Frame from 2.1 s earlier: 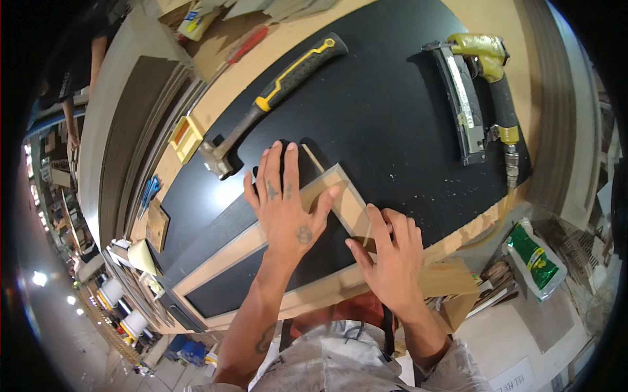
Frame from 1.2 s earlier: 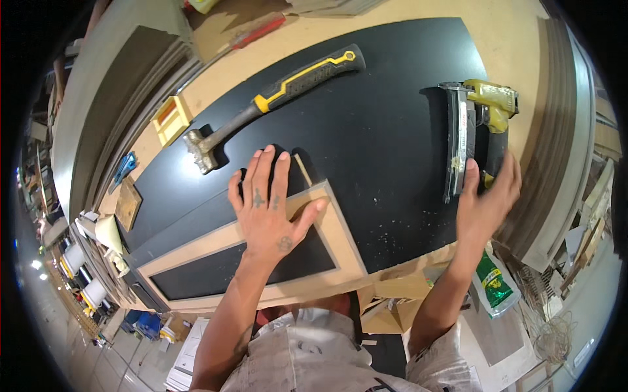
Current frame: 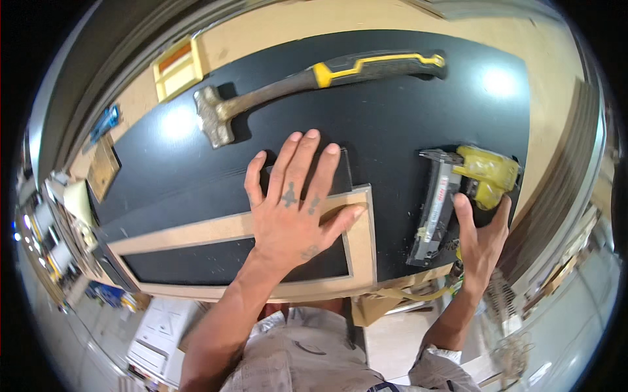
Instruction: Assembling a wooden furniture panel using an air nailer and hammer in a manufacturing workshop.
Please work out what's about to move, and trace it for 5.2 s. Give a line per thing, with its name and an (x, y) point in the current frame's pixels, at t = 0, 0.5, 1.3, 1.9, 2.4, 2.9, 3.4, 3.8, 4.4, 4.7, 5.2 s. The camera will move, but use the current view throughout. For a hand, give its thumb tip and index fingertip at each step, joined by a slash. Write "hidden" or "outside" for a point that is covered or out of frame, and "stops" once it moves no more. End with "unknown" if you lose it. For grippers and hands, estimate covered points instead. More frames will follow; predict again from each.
yellow pneumatic air nailer: (469, 191) (426, 200) (446, 223) (314, 331) (201, 308) (191, 305) (195, 296) (194, 289) (183, 280) (183, 280) (197, 296)
left hand: (355, 206)/(330, 148) (343, 201)/(328, 145) (345, 200)/(325, 144) (131, 255)/(116, 235) (151, 276)/(136, 244) (156, 276)/(140, 246) (152, 275)/(139, 249) (151, 274)/(137, 245) unknown
right hand: (458, 194)/(492, 190) (429, 213)/(461, 210) (452, 238)/(467, 226) (314, 342)/(322, 327) (183, 294)/(192, 291) (169, 290)/(182, 283) (171, 284)/(177, 282) (168, 283)/(177, 279) (165, 285)/(182, 284) (164, 283)/(182, 284) (175, 290)/(184, 285)

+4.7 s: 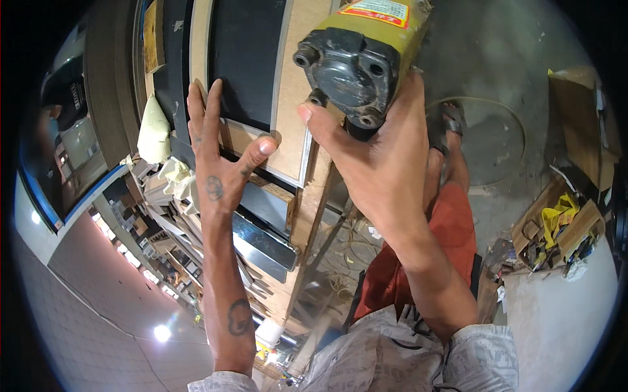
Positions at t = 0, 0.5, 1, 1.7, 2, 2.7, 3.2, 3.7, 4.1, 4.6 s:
yellow pneumatic air nailer: (358, 64) (426, 80) (397, 236) (390, 229) (391, 229) hidden hidden hidden hidden hidden
small cream glue piping bag: (179, 179) (179, 179) (179, 179) (179, 179) (179, 179) (179, 179) (179, 179) (179, 179) (179, 179) (193, 170)
right hand: (318, 119)/(362, 76) (357, 110)/(382, 103) (387, 261)/(386, 258) (380, 256)/(375, 252) (380, 256)/(371, 235) unknown

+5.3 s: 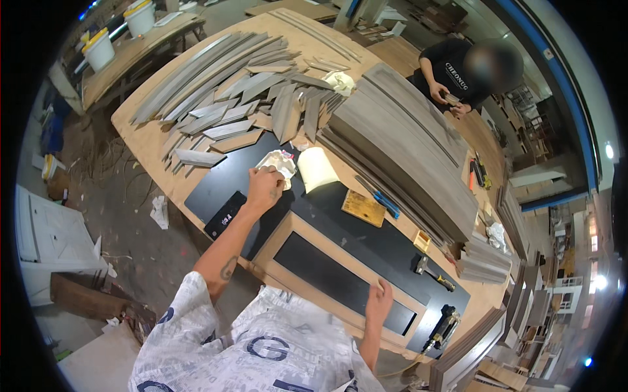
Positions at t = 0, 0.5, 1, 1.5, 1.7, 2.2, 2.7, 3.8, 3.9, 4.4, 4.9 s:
small cream glue piping bag: (279, 167) (350, 238) (339, 237) (328, 237) (324, 238) (284, 251) (271, 260) (271, 259) (271, 259) (278, 247) (292, 229)
left hand: (282, 184)/(282, 183) (344, 230)/(343, 229) (195, 178)/(193, 174) (202, 179)/(197, 165) stops
right hand: (373, 285)/(380, 279) (342, 233)/(364, 205) (334, 241)/(327, 230) (323, 244)/(320, 250) (319, 243)/(316, 244) (281, 257)/(288, 239) (273, 249)/(273, 251) (271, 248)/(276, 253) (272, 247)/(277, 252) (279, 236)/(285, 242) (293, 217)/(301, 226)

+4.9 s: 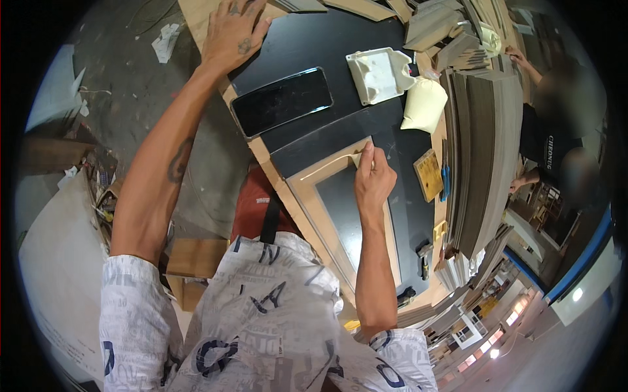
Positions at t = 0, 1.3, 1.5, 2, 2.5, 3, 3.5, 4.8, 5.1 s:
small cream glue piping bag: (359, 160) (383, 208) (387, 223) (393, 246) (399, 262) (398, 274) (399, 282) (374, 302) (370, 304)
left hand: (268, 21)/(264, 1) (180, 138)/(178, 124) (193, 155)/(190, 141) (202, 175)/(197, 161) (203, 193)/(199, 180) (211, 203)/(205, 189) (217, 210)/(208, 194) (233, 202)/(227, 184) (231, 194)/(225, 176)
right hand: (369, 145)/(366, 156) (398, 197)/(392, 204) (400, 214)/(394, 219) (402, 238)/(396, 241) (405, 254)/(399, 258) (404, 268)/(399, 271) (405, 277)/(400, 279) (380, 298)/(374, 301) (375, 299)/(369, 302)

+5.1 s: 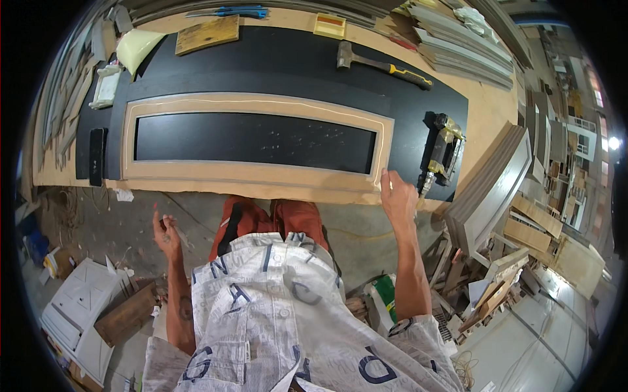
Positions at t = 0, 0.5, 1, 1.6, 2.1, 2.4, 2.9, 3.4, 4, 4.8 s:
small cream glue piping bag: (389, 184) (353, 180) (302, 173) hidden hidden hidden hidden hidden hidden (87, 74)
left hand: (165, 217)/(158, 210) (157, 236)/(154, 231) (153, 246)/(155, 243) (158, 256)/(161, 253) (164, 265)/(167, 263) (170, 268)/(173, 265) (174, 268)/(176, 265) (175, 268)/(177, 265) (174, 267)/(177, 264) (167, 265)/(169, 262)
right hand: (385, 172)/(389, 183) (353, 166)/(361, 175) (311, 157)/(324, 166) (251, 148)/(269, 154) (199, 151)/(217, 154) (174, 150)/(190, 151) (145, 150)/(160, 149) (129, 152)/(144, 147) (129, 146)/(145, 141) (87, 64)/(95, 58)

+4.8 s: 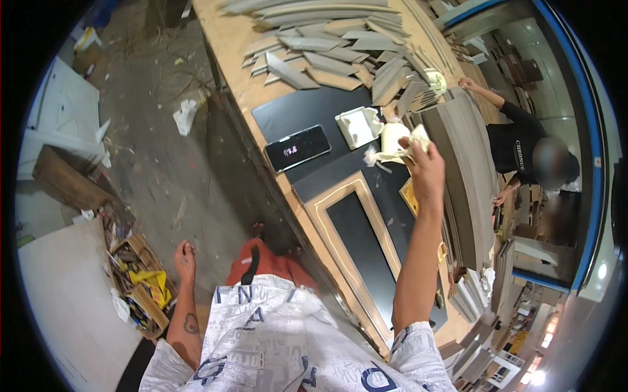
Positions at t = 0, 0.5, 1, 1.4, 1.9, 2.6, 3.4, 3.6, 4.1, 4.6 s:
small cream glue piping bag: (407, 143) (368, 132) (360, 130) (362, 128) stops
gray wood-grain panel: (469, 171) (469, 171) (469, 171) (469, 171) (469, 171) (469, 171) (469, 189) (468, 184) (470, 189) (463, 187)
left hand: (187, 245)/(187, 243) (194, 272)/(197, 276) (185, 197)/(186, 199) (212, 146)/(213, 144) (214, 155)/(214, 153) (229, 156)/(229, 153) (285, 242)/(283, 235) (280, 257)/(278, 250) (243, 258)/(242, 250) (250, 245)/(250, 239)
right hand: (416, 140)/(411, 135) (366, 141)/(372, 141) (352, 148)/(359, 147) (353, 151)/(361, 152) (351, 151)/(359, 150) (359, 171)/(374, 169) (472, 242)/(462, 241) (468, 238)/(462, 240) (470, 250)/(471, 266) (461, 256)/(459, 262)

